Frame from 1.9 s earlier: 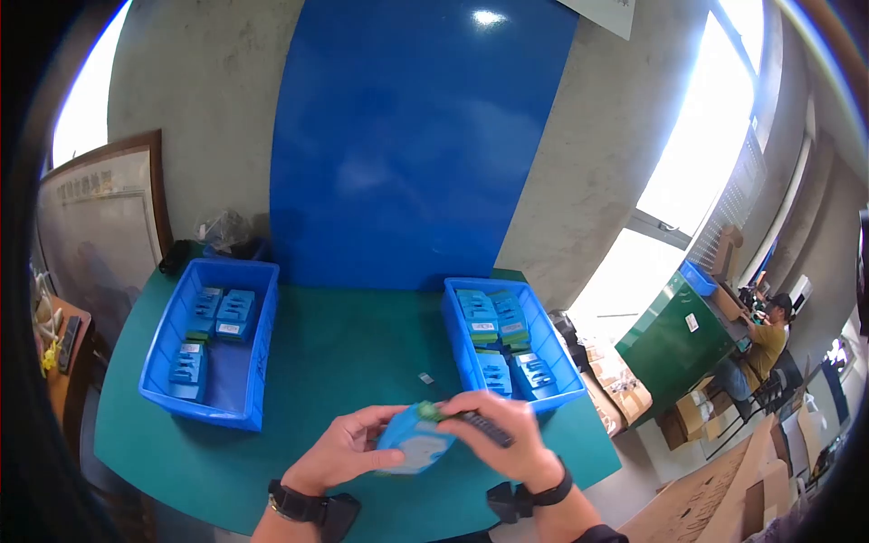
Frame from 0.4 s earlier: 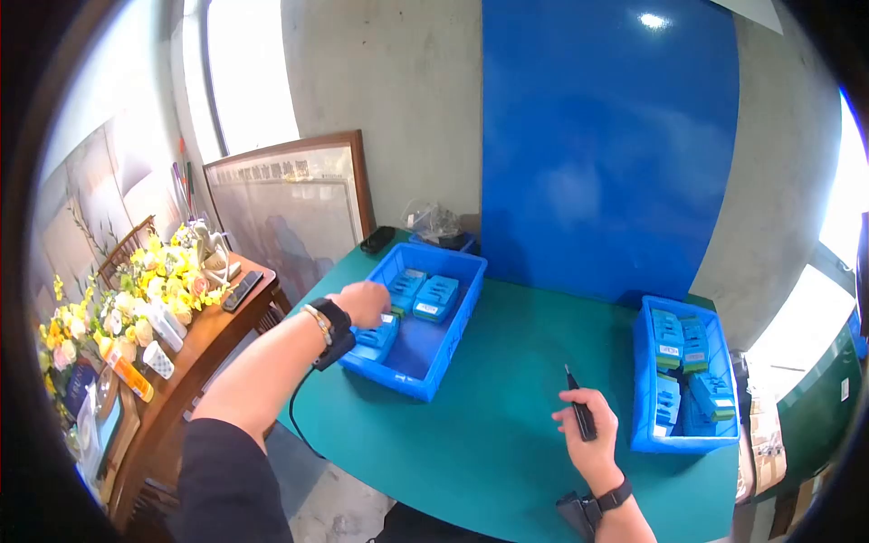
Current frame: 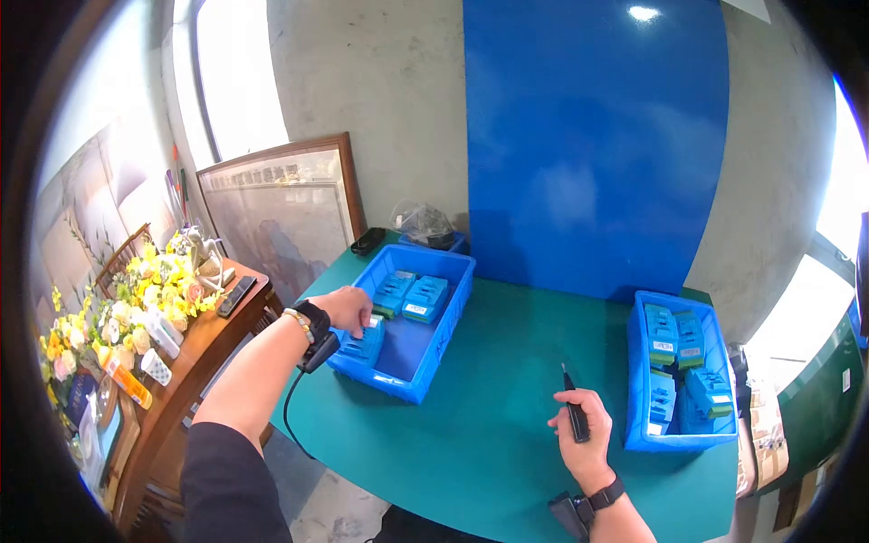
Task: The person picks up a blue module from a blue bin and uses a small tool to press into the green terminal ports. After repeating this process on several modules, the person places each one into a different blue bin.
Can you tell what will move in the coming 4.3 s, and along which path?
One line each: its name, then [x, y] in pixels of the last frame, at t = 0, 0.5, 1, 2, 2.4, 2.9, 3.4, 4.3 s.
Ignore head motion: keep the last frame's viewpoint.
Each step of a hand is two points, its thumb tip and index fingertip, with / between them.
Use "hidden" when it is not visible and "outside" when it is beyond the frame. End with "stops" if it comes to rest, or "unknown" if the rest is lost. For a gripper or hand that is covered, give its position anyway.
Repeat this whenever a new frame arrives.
black-handled small tool: [574, 409] [584, 404] [598, 399] [543, 448] [550, 447] [590, 431] [592, 434] [575, 440]
blue module with green terminals: [361, 341] [501, 371] [550, 390] [521, 379] [521, 379] [518, 365] [534, 387] [539, 392]
left hand: [357, 337]/[362, 325] [482, 352]/[482, 338] [535, 379]/[534, 361] [507, 361]/[526, 374] [508, 362]/[526, 376] [515, 371]/[523, 364] [519, 409]/[535, 374] [524, 411]/[541, 381]
right hand: [566, 412]/[561, 398] [565, 404]/[568, 391] [565, 402]/[584, 387] [528, 451]/[536, 435] [536, 444]/[544, 430] [583, 428]/[593, 423] [566, 433]/[593, 420] [550, 441]/[580, 429]

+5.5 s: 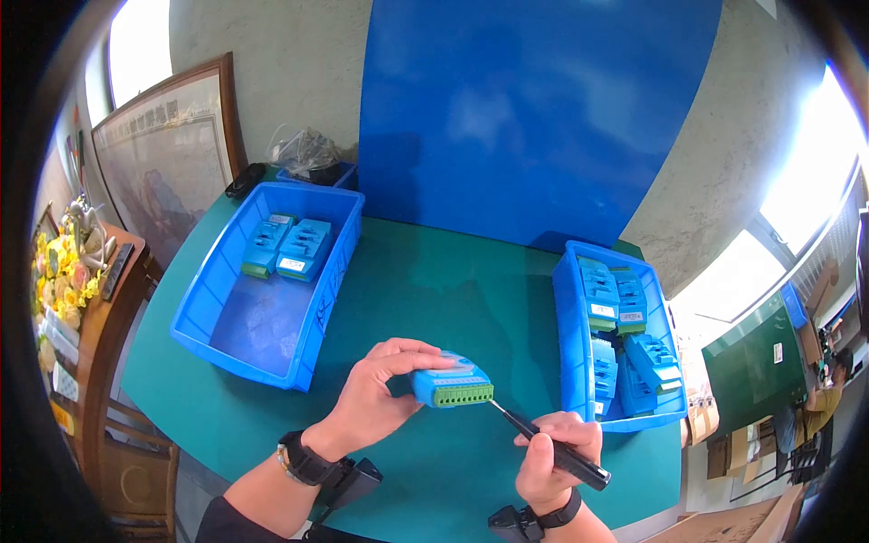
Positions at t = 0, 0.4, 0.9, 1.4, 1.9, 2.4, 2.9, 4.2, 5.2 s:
black-handled small tool: [551, 445] [533, 451] [557, 443] [546, 404] [516, 433] [510, 447] [499, 451] [493, 461] [499, 455]
blue module with green terminals: hidden [453, 384] [459, 370] [484, 383] [432, 359] [421, 351] [423, 351] [427, 354] hidden
right hand: [527, 438]/[552, 431] [505, 448]/[535, 433] [506, 434]/[539, 406] [481, 415]/[535, 389] [463, 441]/[491, 410] [492, 445]/[484, 418] [477, 442]/[469, 427] [479, 449]/[463, 438] [484, 438]/[471, 430]

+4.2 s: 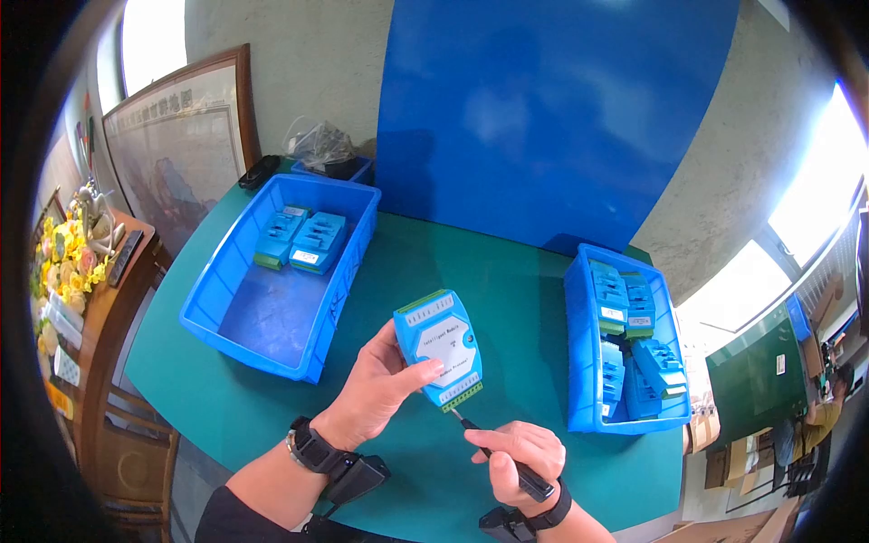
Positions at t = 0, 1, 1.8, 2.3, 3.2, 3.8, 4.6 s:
black-handled small tool: [504, 457] [509, 452] [530, 446] [545, 422] [674, 399] [622, 417] [550, 409]
blue module with green terminals: [440, 350] hidden [439, 354] [435, 351] [637, 365] [633, 377] [633, 377]
blue module with green terminals: [316, 242] [316, 242] [316, 242] [316, 242] [316, 242] [316, 242] [319, 210]
right hand: [490, 445]/[474, 434] [494, 435]/[482, 426] [520, 428]/[501, 421] [494, 429]/[529, 399] [660, 377]/[685, 380] [602, 400]/[613, 405] [534, 413]/[545, 403]

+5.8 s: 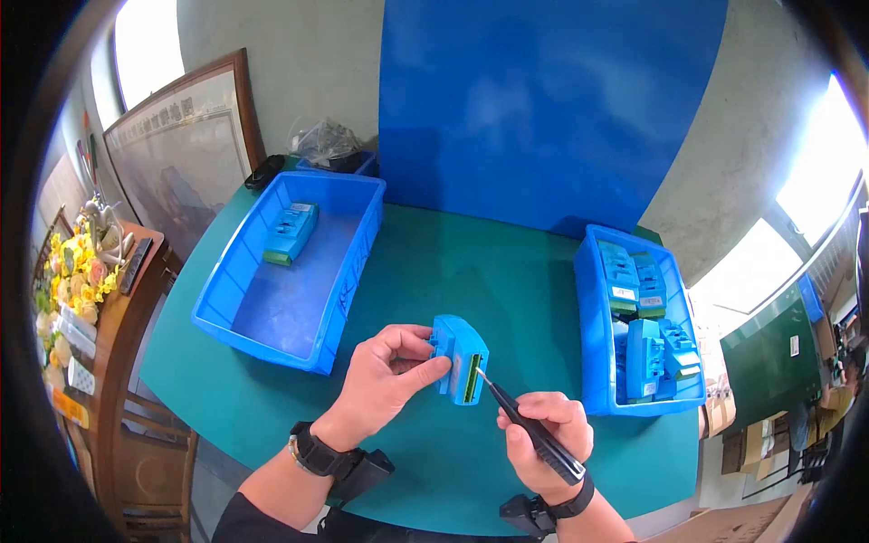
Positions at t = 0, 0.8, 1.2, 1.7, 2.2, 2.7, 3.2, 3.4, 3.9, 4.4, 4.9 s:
black-handled small tool: [534, 429] [528, 441] [528, 447] [504, 450] [507, 450] [558, 417] [532, 404] [528, 405] [499, 454] [499, 456] [513, 441]
blue module with green terminals: [459, 360] [445, 342] [453, 345] [454, 348] [451, 342] [445, 344] [463, 364] [469, 362] [434, 340] stops
left hand: [442, 364]/[434, 356] [435, 358]/[415, 348] [436, 372]/[410, 333] [446, 380]/[412, 319] [438, 375]/[409, 316] [415, 350]/[414, 311] [411, 337]/[462, 343] [427, 343]/[475, 350] [386, 314]/[444, 322] stops
right hand: [498, 428]/[529, 406] [509, 428]/[516, 419] [506, 439]/[519, 422] [487, 450]/[490, 434] [489, 454]/[492, 436] [534, 412]/[558, 397] [488, 408]/[517, 385] [487, 411]/[512, 387] [473, 453]/[495, 435] [476, 454]/[489, 439] [493, 432]/[508, 420]

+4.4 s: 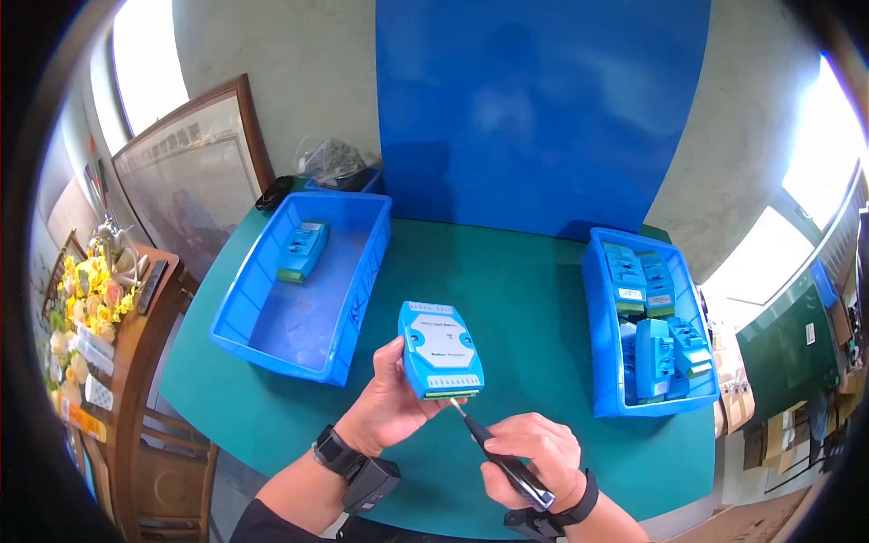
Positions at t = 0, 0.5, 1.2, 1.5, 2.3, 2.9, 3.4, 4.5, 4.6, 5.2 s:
black-handled small tool: [504, 459] [518, 444] [533, 442] [552, 425] [552, 392] [532, 435] [505, 416] [599, 404] [538, 411] [521, 411]
blue module with green terminals: [441, 350] [441, 348] [441, 348] [443, 350] [479, 351] [447, 338] [472, 371] [664, 309] stops
left hand: [394, 329]/[450, 330] [396, 330]/[445, 328] [398, 332]/[445, 328] [408, 333]/[450, 333] [462, 382]/[466, 344] [422, 350]/[432, 331] [459, 374]/[465, 370] [465, 393]/[472, 390] [442, 372]/[451, 374] [321, 253]/[297, 238]
right hand: [483, 457]/[493, 442] [499, 436]/[513, 424] [510, 436]/[522, 422] [527, 422]/[545, 408] [512, 400]/[538, 365] [510, 425]/[510, 411] [483, 425]/[487, 401] [590, 372]/[597, 364] [526, 408]/[522, 390] [521, 409]/[510, 396]

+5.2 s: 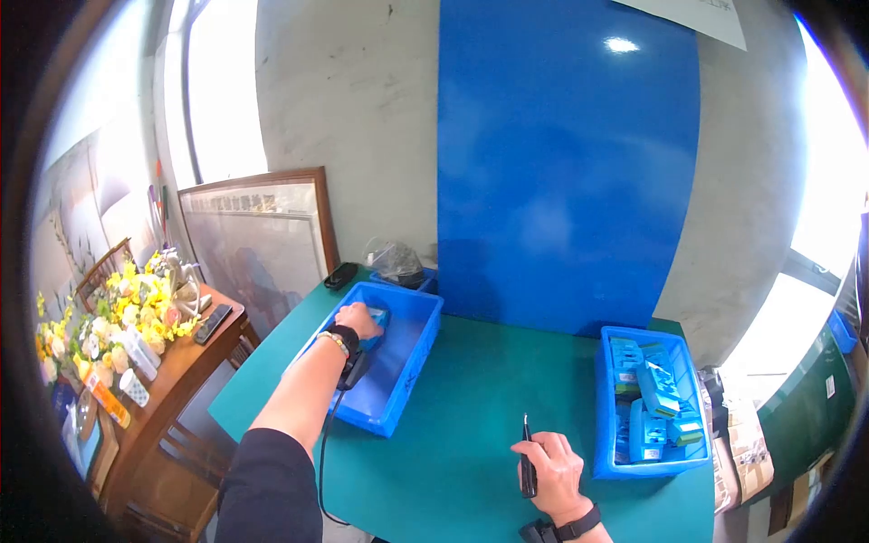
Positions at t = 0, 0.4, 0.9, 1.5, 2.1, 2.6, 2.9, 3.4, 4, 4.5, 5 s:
black-handled small tool: [527, 462] [524, 462] [528, 465] [570, 455] [557, 451] [534, 477] [534, 472] [531, 472] [507, 479] [507, 485] [511, 473]
blue module with green terminals: [373, 324] [375, 328] [406, 319] [505, 419] [499, 407] [483, 407] stops
left hand: [381, 333]/[361, 318] [384, 345]/[357, 325] [392, 311]/[402, 317] [500, 405]/[507, 405] [490, 404]/[496, 397] [476, 393]/[480, 396] [478, 394]/[488, 399] stops
right hand: [527, 461]/[518, 449] [527, 462]/[516, 451] [530, 465]/[521, 454] [543, 448]/[564, 435] [534, 440]/[544, 424] [519, 466]/[525, 455] [519, 462]/[525, 449] [516, 463]/[522, 451] [493, 476]/[494, 458] [487, 484]/[489, 465] [496, 472]/[499, 453]

